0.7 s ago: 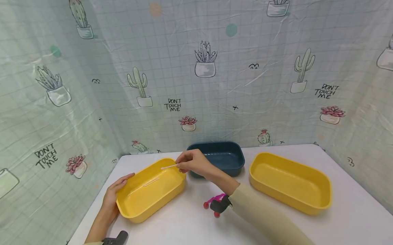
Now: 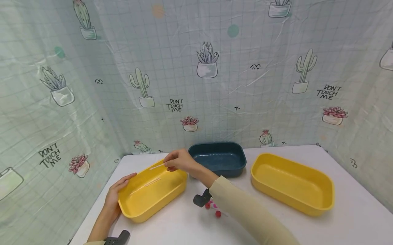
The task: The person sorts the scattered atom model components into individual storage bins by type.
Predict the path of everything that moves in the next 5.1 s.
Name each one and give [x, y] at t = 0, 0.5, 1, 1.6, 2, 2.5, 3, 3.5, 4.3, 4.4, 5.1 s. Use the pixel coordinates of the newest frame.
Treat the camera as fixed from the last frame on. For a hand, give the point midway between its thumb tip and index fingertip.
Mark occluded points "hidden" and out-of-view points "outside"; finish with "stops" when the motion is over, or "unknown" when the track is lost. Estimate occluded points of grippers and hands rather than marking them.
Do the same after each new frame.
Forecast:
thin white stick: [157, 166] [151, 171] [152, 175] [152, 179] stops
right hand: [162, 165] [156, 169] [157, 173] [156, 177] [158, 178] [160, 180] [161, 181] [161, 182] [157, 180] [157, 180] [157, 173]

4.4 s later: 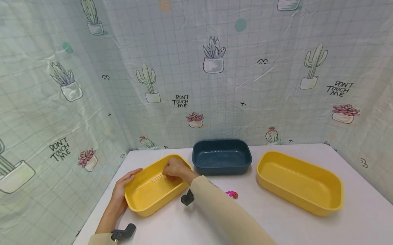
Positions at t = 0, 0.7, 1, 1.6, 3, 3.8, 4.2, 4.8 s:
right hand: [162, 175] [163, 169] [169, 165] [198, 173] [229, 206] [229, 210] stops

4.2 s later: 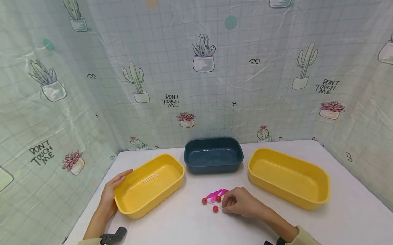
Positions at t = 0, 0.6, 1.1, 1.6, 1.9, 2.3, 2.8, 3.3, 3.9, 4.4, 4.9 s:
thin white stick: [217, 207] [216, 206] [215, 206] [216, 205] [216, 201] [216, 200] [214, 199] [214, 197] [212, 196] [205, 187] [194, 179]
right hand: [221, 211] [222, 211] [221, 210] [221, 208] [221, 205] [221, 203] [221, 200] [219, 197] [217, 193] [210, 185] [199, 178]

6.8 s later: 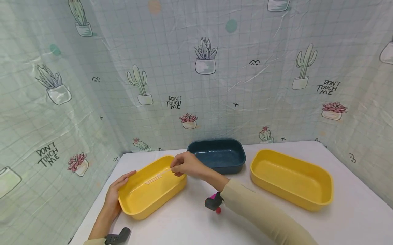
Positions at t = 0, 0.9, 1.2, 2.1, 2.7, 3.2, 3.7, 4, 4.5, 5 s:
thin white stick: [165, 171] [158, 174] [155, 176] [151, 180] stops
right hand: [170, 171] [162, 173] [159, 174] [155, 177] [156, 179] [158, 178] stops

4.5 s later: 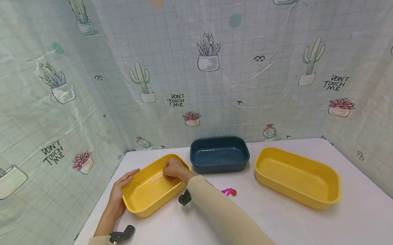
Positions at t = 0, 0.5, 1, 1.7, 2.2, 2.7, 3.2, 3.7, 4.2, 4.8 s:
left hand: [134, 173] [133, 172] [134, 172] [133, 173] [132, 173] [129, 170] [139, 155] [194, 172] [200, 168] [195, 157]
right hand: [164, 176] [163, 173] [165, 168] [203, 168] [220, 178] [224, 183] [221, 188] stops

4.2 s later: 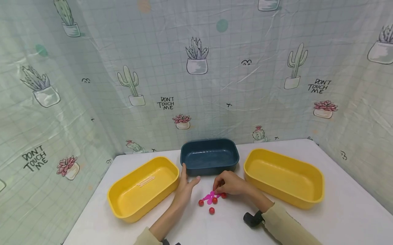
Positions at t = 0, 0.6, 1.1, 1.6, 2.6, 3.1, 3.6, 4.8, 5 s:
pink plastic model piece: [213, 193] [213, 193] [212, 190] [210, 184] [211, 158] [198, 150] [193, 154] [193, 161] [193, 161]
left hand: [190, 170] [185, 159] stops
right hand: [213, 192] [213, 192] [211, 190] [210, 185] [209, 153] [196, 146] [191, 151] [192, 159] [192, 158]

